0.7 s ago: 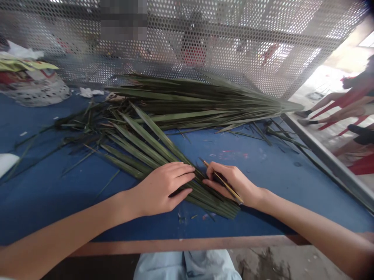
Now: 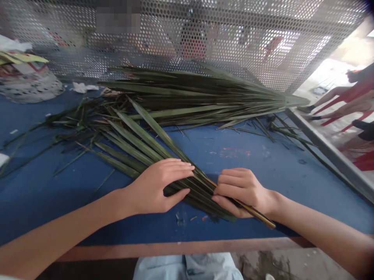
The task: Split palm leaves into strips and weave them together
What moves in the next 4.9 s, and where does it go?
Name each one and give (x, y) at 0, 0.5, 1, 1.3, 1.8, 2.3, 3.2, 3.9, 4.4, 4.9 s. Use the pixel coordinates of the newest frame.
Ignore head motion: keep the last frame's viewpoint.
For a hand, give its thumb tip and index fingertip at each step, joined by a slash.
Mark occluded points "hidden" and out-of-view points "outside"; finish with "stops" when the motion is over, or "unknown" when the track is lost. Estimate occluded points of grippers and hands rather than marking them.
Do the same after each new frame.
yellow-handled craft knife: (240, 202) (230, 197) (229, 199) (230, 197) (231, 198) (233, 202) (242, 204) (249, 210) (246, 158) (252, 210)
left hand: (189, 191)/(199, 176) (189, 190)/(199, 177) (189, 190)/(199, 177) (189, 191)/(200, 176) (189, 190)/(200, 177) (189, 190)/(200, 177) (189, 190)/(200, 177) (189, 190)/(200, 178) (190, 201)/(203, 181) (191, 200)/(202, 180)
right hand: (215, 197)/(222, 201) (210, 194)/(217, 197) (209, 195)/(217, 199) (210, 193)/(217, 198) (211, 194)/(219, 200) (212, 196)/(221, 203) (215, 194)/(228, 205) (217, 199)/(233, 209) (227, 150)/(237, 165) (220, 198)/(230, 206)

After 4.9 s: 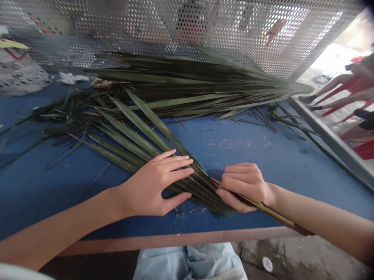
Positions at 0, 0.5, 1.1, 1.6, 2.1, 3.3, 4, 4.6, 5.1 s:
fan-shaped palm frond section: (157, 153) (156, 152) (164, 159) (172, 188) (171, 190) stops
yellow-handled craft knife: (252, 202) (240, 207) (243, 157) (259, 187) (252, 236) (233, 229) (226, 242) (234, 250) (240, 262)
left hand: (188, 194)/(200, 173) (188, 192)/(199, 173) (184, 204)/(203, 178) (175, 202)/(201, 192) (178, 199)/(200, 193) (174, 195)/(200, 192) stops
right hand: (219, 191)/(229, 198) (208, 193)/(220, 196) (223, 147)/(229, 162) (219, 178)/(238, 196) (207, 219)/(225, 222) (199, 218)/(217, 214) (194, 223)/(215, 223) (199, 229)/(218, 230) (200, 235)/(220, 237)

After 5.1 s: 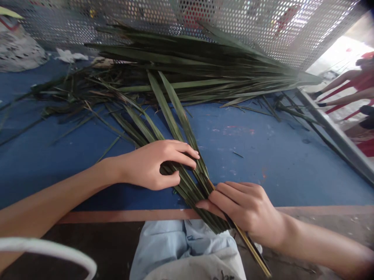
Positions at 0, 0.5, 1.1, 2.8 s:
yellow-handled craft knife: (238, 229) (239, 243) (243, 247) (277, 263)
right hand: (202, 206)/(220, 210) (207, 212)/(221, 218) (211, 219)/(224, 225) outside

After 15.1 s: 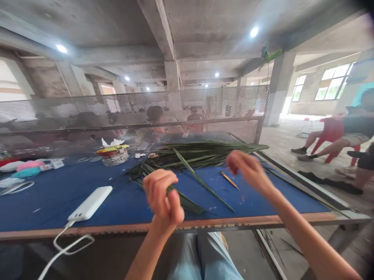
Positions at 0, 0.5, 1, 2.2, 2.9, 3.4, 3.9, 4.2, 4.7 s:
yellow-handled craft knife: (230, 180) (230, 180) (230, 180) hidden hidden hidden hidden (218, 163) (229, 157)
single long palm leaf strip: (199, 179) (197, 178) (203, 177) (191, 176) (204, 165) (190, 190) (210, 191) (200, 192) (206, 195)

